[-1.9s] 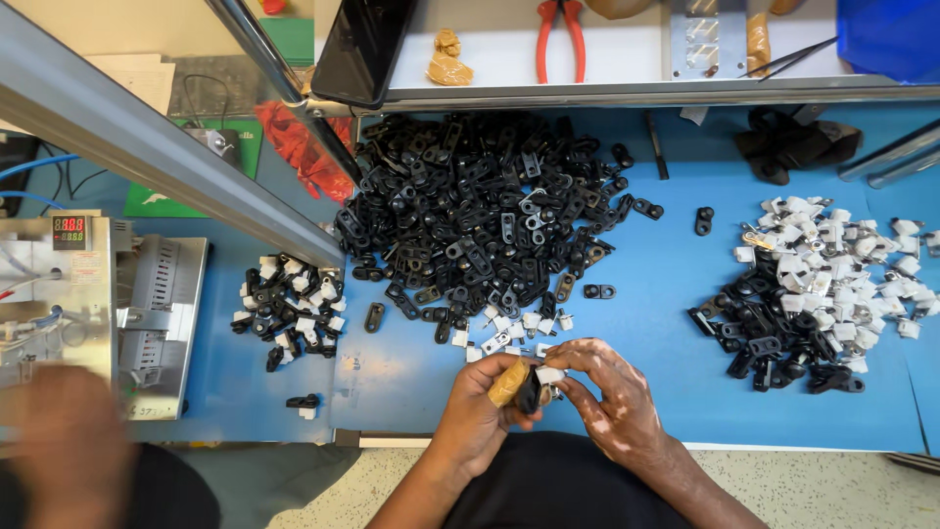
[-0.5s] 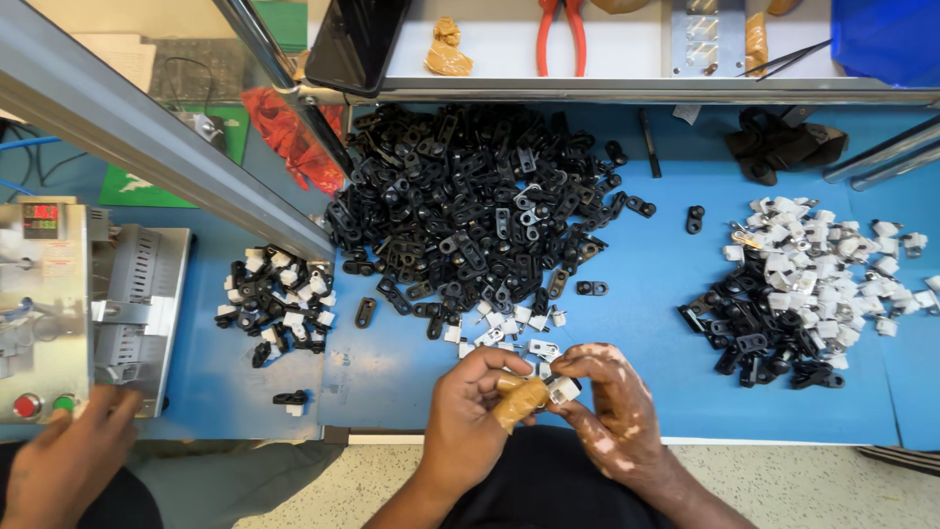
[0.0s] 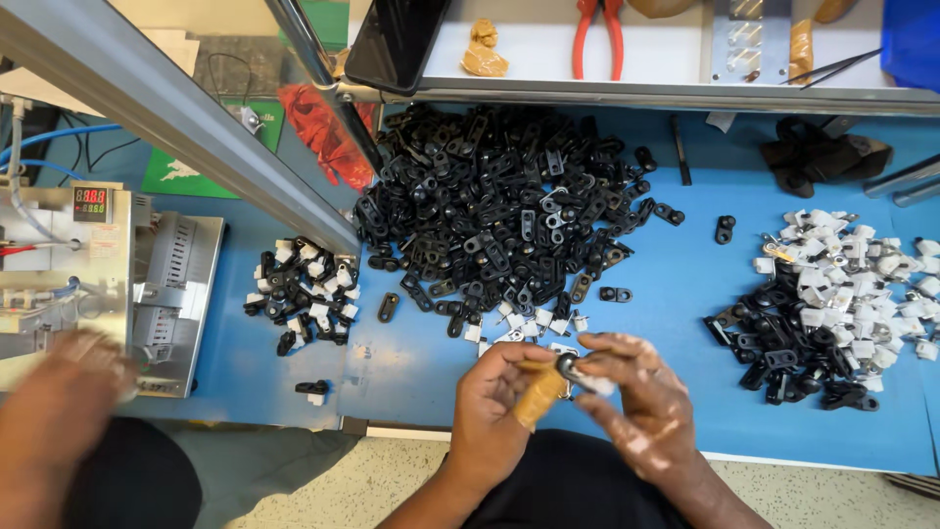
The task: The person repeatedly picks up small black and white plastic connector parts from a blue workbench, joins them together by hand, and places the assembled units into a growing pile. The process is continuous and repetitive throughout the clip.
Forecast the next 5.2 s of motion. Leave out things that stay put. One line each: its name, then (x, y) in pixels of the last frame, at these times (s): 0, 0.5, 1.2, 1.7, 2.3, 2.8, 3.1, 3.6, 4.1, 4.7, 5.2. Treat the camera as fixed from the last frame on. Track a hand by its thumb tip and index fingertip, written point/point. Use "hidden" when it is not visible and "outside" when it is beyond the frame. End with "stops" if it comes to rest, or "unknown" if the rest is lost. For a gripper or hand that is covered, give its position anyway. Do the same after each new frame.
black plastic connector link: (567, 366) (568, 396) (315, 371) hidden hidden hidden hidden hidden hidden hidden hidden
white plastic connector block: (596, 384) (566, 410) (332, 364) (353, 324) (377, 277) stops
black plastic connector link: (388, 307) (388, 307) (388, 307) (445, 333) (526, 371) (546, 379) (543, 384) (562, 361) (578, 370) (597, 366) (589, 381)
white plastic connector block: hidden hidden hidden hidden (559, 356) (568, 363) (566, 382) (571, 363) (597, 366) (618, 362) (609, 401)
left hand: (558, 391)/(548, 360) (559, 393)/(557, 368) (324, 363)/(305, 352) (394, 323)/(391, 304) (517, 362)/(526, 349) (527, 364)/(544, 366) (535, 371)/(547, 378) (551, 382)/(544, 338) (566, 398)/(558, 368) (574, 369)/(566, 350) (558, 383)/(565, 358)
right hand: (577, 406)/(580, 373) (546, 428)/(580, 394) (551, 385)/(561, 338) (504, 349)/(484, 335) (562, 381)/(558, 350) (576, 378)/(572, 352) (579, 390)/(570, 375) (569, 388)/(578, 349) (587, 387)/(611, 356) (587, 375)/(600, 363) (596, 418)/(605, 384)

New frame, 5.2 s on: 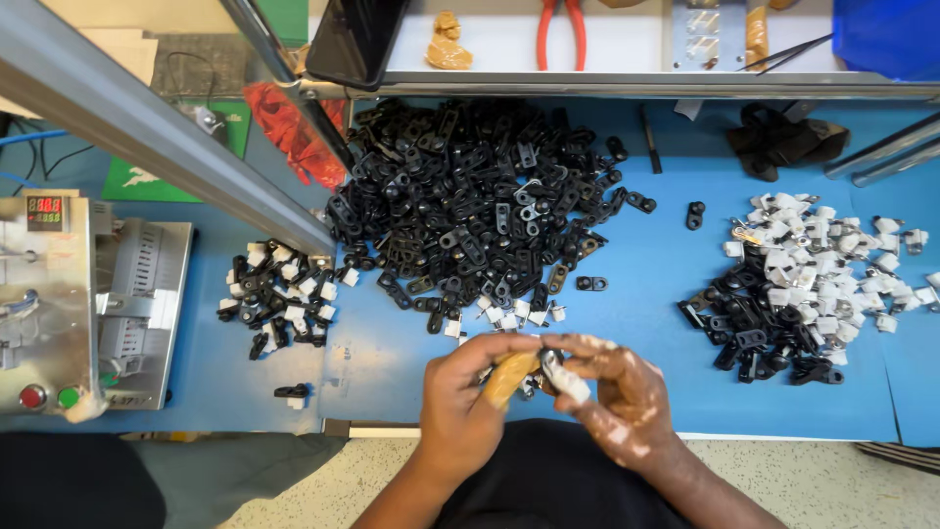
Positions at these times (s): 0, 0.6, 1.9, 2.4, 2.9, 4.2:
black plastic connector link: (551, 366) (567, 387) hidden hidden hidden hidden
white plastic connector block: (573, 385) (561, 418) hidden hidden hidden hidden
black plastic connector link: hidden hidden (452, 298) (498, 326) (528, 344) (556, 352)
white plastic connector block: hidden hidden (565, 337) (556, 336) (545, 338) (565, 349)
left hand: (521, 370)/(529, 345) (538, 395)/(537, 365) (440, 313)/(437, 293) (481, 330)/(487, 317) (520, 331)/(530, 328) (549, 367)/(548, 336)
right hand: (562, 403)/(569, 369) (536, 437)/(575, 387) (564, 344)/(570, 332) (567, 327)/(567, 318) (560, 355)/(547, 330) (567, 359)/(570, 338)

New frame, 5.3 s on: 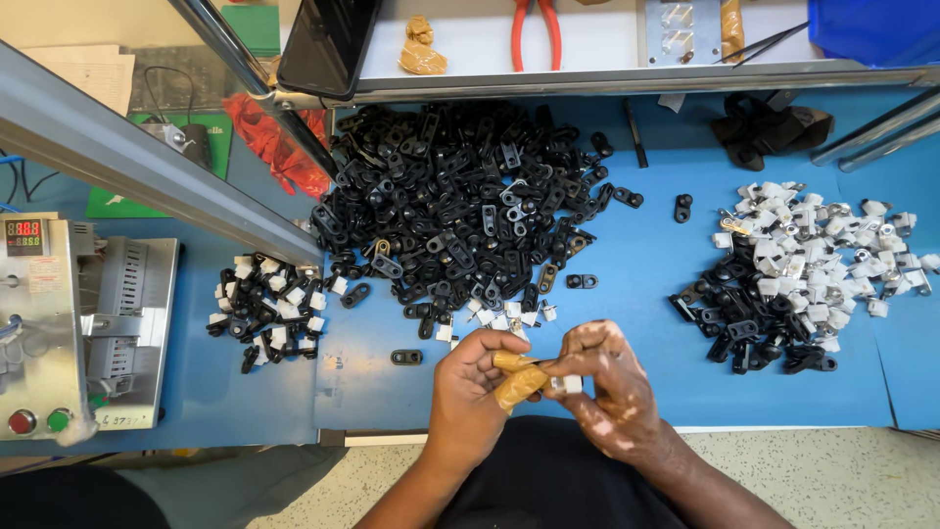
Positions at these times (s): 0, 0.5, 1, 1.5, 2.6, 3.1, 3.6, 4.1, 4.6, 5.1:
black plastic connector link: (546, 367) (548, 356) (568, 363) (574, 380) hidden (199, 266) stops
white plastic connector block: (568, 384) (574, 366) (564, 397) (568, 408) hidden (201, 255) stops
black plastic connector link: (355, 295) (355, 295) (355, 295) (355, 295) (355, 295) (438, 331) (492, 358) (508, 380) (519, 368) (522, 367)
white plastic connector block: hidden hidden hidden hidden hidden (529, 332) (534, 342) (525, 371) (529, 367) (532, 381)
left hand: (532, 376)/(526, 347) (528, 366)/(525, 346) (546, 369)/(542, 340) (553, 382)/(550, 353) (338, 308)/(322, 292) (437, 350)/(431, 326) (475, 350)/(488, 336) (500, 363)/(514, 363) (512, 391)/(511, 350) (509, 383)/(501, 360)
right hand: (544, 390)/(547, 368) (550, 373)/(560, 355) (549, 413)/(576, 376) (542, 422)/(582, 388) (535, 389)/(525, 355) (528, 358)/(530, 326) (533, 353)/(527, 332) (537, 377)/(518, 365) (530, 389)/(526, 350) (522, 404)/(536, 370)

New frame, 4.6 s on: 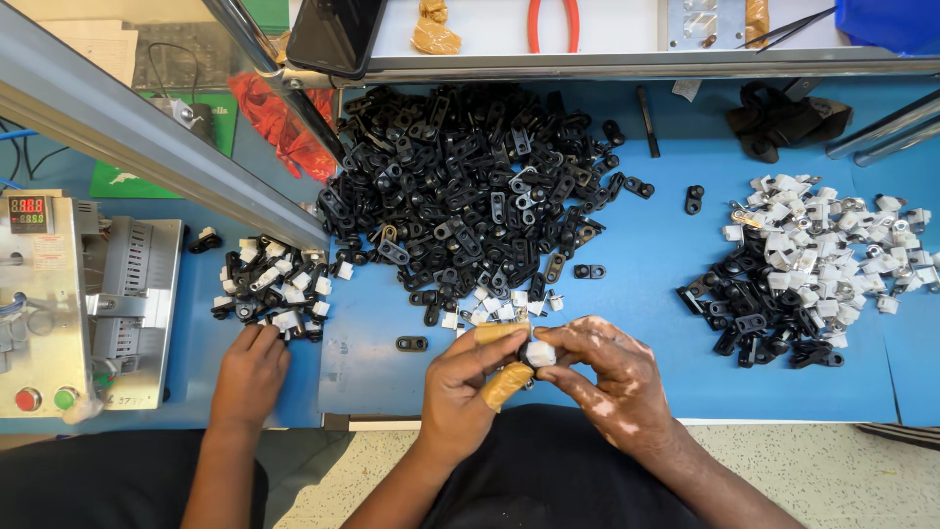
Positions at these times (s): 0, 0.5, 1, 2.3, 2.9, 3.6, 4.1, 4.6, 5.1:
black plastic connector link: (529, 354) (530, 355) (542, 364) (557, 372) (557, 369) hidden hidden hidden hidden
white plastic connector block: (540, 353) (541, 371) (561, 359) (548, 413) (543, 409) (309, 322) (200, 281) stops
black plastic connector link: (411, 344) (411, 344) (411, 344) (411, 344) (411, 344) (411, 344) (395, 344) (490, 353) (514, 363)
white plastic connector block: hidden hidden hidden hidden hidden hidden (573, 316) (559, 330) (547, 346)
left hand: (524, 376)/(523, 334) (520, 368)/(512, 345) (535, 360)/(529, 342) (543, 383)/(535, 337) (523, 380)/(530, 347) (274, 328)/(297, 314) (406, 350)/(402, 328) (479, 349)/(484, 333) (502, 352)/(521, 335)
right hand: (541, 375)/(539, 335) (533, 389)/(550, 355) (550, 375)/(569, 342) (525, 421)/(566, 388) (525, 425)/(568, 382) (574, 326)/(586, 312) (562, 317)/(566, 309) (555, 343)/(548, 316) (551, 357)/(544, 334)

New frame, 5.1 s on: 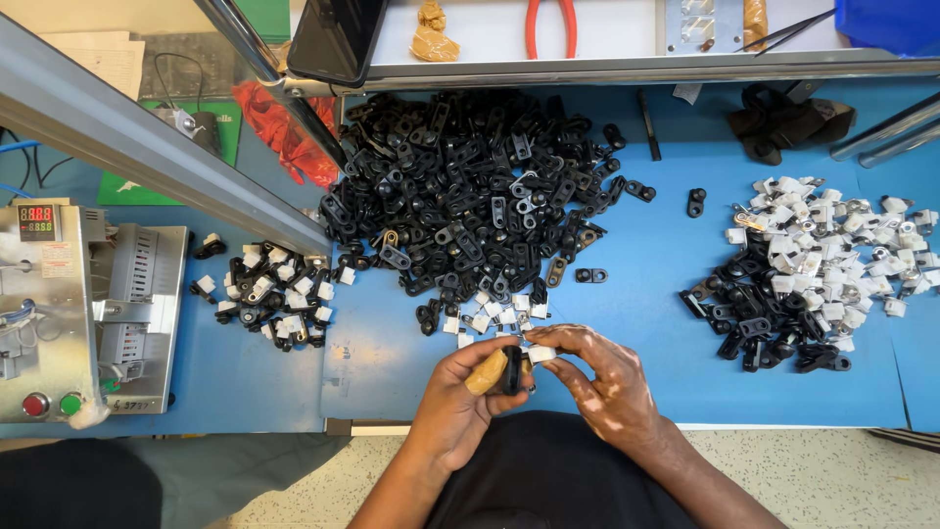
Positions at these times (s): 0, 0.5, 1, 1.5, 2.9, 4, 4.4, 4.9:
black plastic connector link: (511, 369) (515, 394) (535, 376) (533, 374) (546, 387) (559, 359) (549, 346) (325, 324)
white plastic connector block: (542, 353) (532, 379) (546, 368) (549, 371) (555, 401) (558, 380) (551, 367) (342, 308)
left hand: (498, 358)/(517, 341) (507, 368)/(522, 376) (534, 391)/(528, 356) (531, 373)/(521, 347) (535, 375)/(530, 349) (526, 355)/(545, 346) (508, 339)/(537, 335) (324, 315)/(313, 306)
right hand: (546, 364)/(539, 340) (545, 386)/(528, 366) (549, 380)/(551, 347) (533, 391)/(548, 360) (529, 427)/(568, 383) (539, 415)/(580, 343) (531, 397)/(566, 326) (564, 307)/(584, 275)

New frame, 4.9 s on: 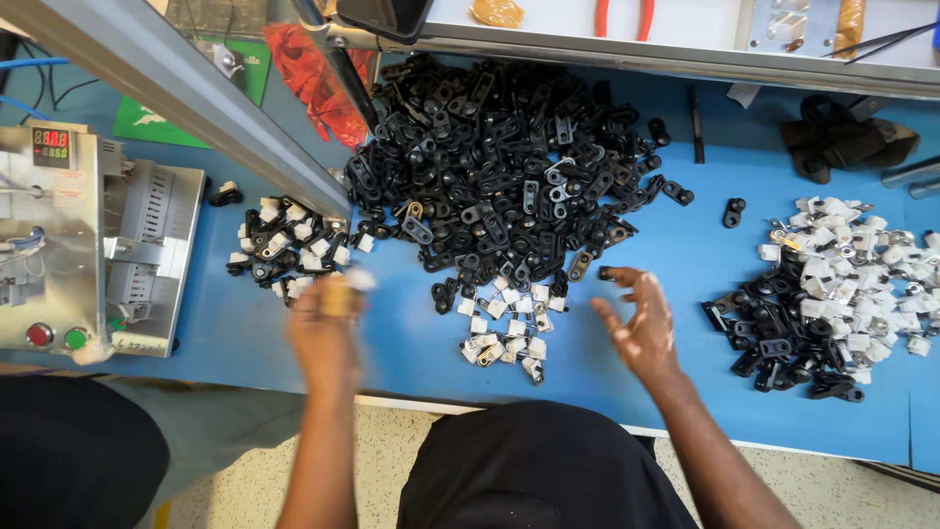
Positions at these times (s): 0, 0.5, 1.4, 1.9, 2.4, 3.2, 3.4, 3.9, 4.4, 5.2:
black plastic connector link: (341, 294) (211, 220) stops
white plastic connector block: (358, 279) (222, 220) stops
black plastic connector link: (611, 273) (584, 303) (542, 422) (549, 406) (569, 384) (602, 350) (605, 362) (594, 380) (581, 386) (601, 374)
white plastic connector block: hidden hidden (588, 359) (577, 395) (610, 366) (625, 360) (629, 367) (623, 373) (609, 379) (609, 367)
left hand: (344, 287)/(334, 276) (430, 316)/(436, 296) (521, 430)/(542, 408) (526, 398)/(540, 388) (536, 410)/(547, 406) (579, 380)/(587, 348) (575, 376)/(591, 362) (574, 364)/(590, 352) (572, 365)/(587, 374) (584, 389)/(592, 358)
right hand: (588, 308)/(613, 278) (581, 319)/(588, 296) (591, 368)/(578, 349) (576, 409)/(575, 392) (606, 374)/(608, 363) (622, 370)/(622, 353) (625, 374)/(625, 354) (621, 380)/(626, 361) (614, 387)/(622, 368) (606, 377)/(618, 353)

